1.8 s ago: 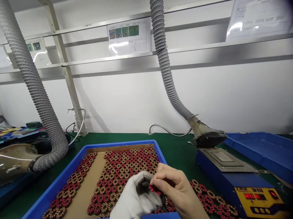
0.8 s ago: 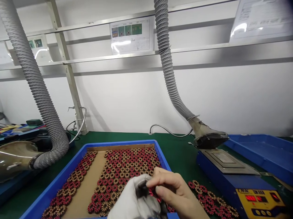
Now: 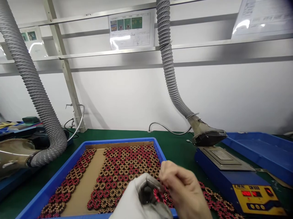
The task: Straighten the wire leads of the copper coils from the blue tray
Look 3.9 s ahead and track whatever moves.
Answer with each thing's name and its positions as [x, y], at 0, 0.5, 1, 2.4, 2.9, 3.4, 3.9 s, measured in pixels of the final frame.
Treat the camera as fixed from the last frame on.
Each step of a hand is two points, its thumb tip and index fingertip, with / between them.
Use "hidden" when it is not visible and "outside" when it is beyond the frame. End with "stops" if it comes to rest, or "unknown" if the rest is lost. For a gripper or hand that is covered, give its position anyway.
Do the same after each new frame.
red wire-wound ring coil: [157, 195] [155, 188] [153, 183] [146, 183] [154, 187] [157, 188] [157, 187]
left hand: [165, 195]/[157, 184] [168, 193]/[157, 182] [147, 179]/[154, 180] [149, 188]/[152, 180] [163, 190]/[155, 182] [153, 179]/[153, 182] [153, 177]/[153, 181]
right hand: [168, 172]/[166, 187] [155, 183]/[159, 196] [159, 179]/[161, 191] [156, 184]/[165, 199] [155, 183]/[159, 200] [160, 182]/[159, 197] [158, 180]/[161, 197]

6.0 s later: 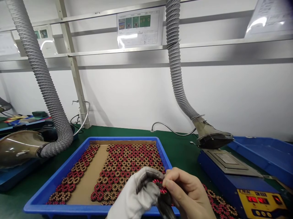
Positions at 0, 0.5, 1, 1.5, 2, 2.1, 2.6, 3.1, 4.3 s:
red wire-wound ring coil: [159, 185] [163, 189] [163, 190] [160, 186] [154, 181] [151, 183] [160, 189] [162, 189] [160, 188]
left hand: [159, 183]/[163, 184] [159, 179]/[157, 186] [160, 181]/[158, 187] [159, 183]/[158, 181] [160, 186]/[159, 180] [157, 187]/[157, 180] [173, 197]/[161, 192] [164, 181]/[163, 191] [175, 191]/[162, 188]
right hand: [166, 178]/[165, 195] [164, 175]/[164, 192] [163, 174]/[164, 192] [176, 167]/[172, 182] unknown

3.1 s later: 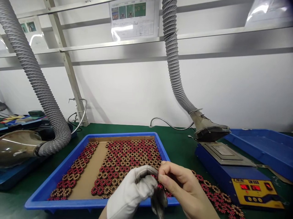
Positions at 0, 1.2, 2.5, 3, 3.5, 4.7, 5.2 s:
red wire-wound ring coil: [158, 182] [155, 181] [158, 185] [152, 190] hidden hidden hidden
left hand: [159, 174]/[159, 184] [170, 183]/[159, 181] [162, 191]/[160, 187] [155, 186]/[159, 192] unknown
right hand: [158, 171]/[163, 190] [157, 178]/[147, 179] [160, 187]/[160, 190] [167, 167]/[168, 186] [156, 179]/[151, 180] [156, 181]/[150, 185] [160, 176]/[156, 184]

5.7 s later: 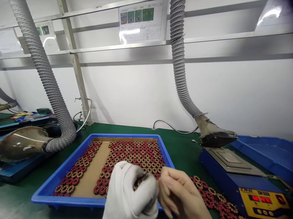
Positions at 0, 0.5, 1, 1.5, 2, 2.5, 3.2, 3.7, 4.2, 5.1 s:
left hand: [142, 182]/[150, 186] [145, 183]/[153, 187] [146, 183]/[154, 187] [146, 181]/[153, 186] [147, 185]/[156, 191] [149, 187]/[155, 193] [147, 170]/[147, 164] [139, 176]/[137, 163] [146, 171]/[148, 172] [139, 177]/[138, 158]
right hand: [163, 175]/[169, 198] [159, 174]/[164, 197] [161, 184]/[157, 193] [158, 184]/[156, 184] [170, 174]/[175, 201] [177, 170]/[174, 182] [151, 176]/[148, 163] [154, 174]/[148, 163] [150, 174]/[147, 163] [154, 165]/[146, 161]

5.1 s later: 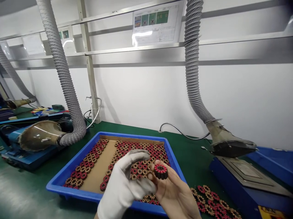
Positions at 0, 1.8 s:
left hand: [149, 179]/[149, 160] [154, 190]/[158, 162]
right hand: [166, 168]/[156, 163] [163, 171]/[160, 168]

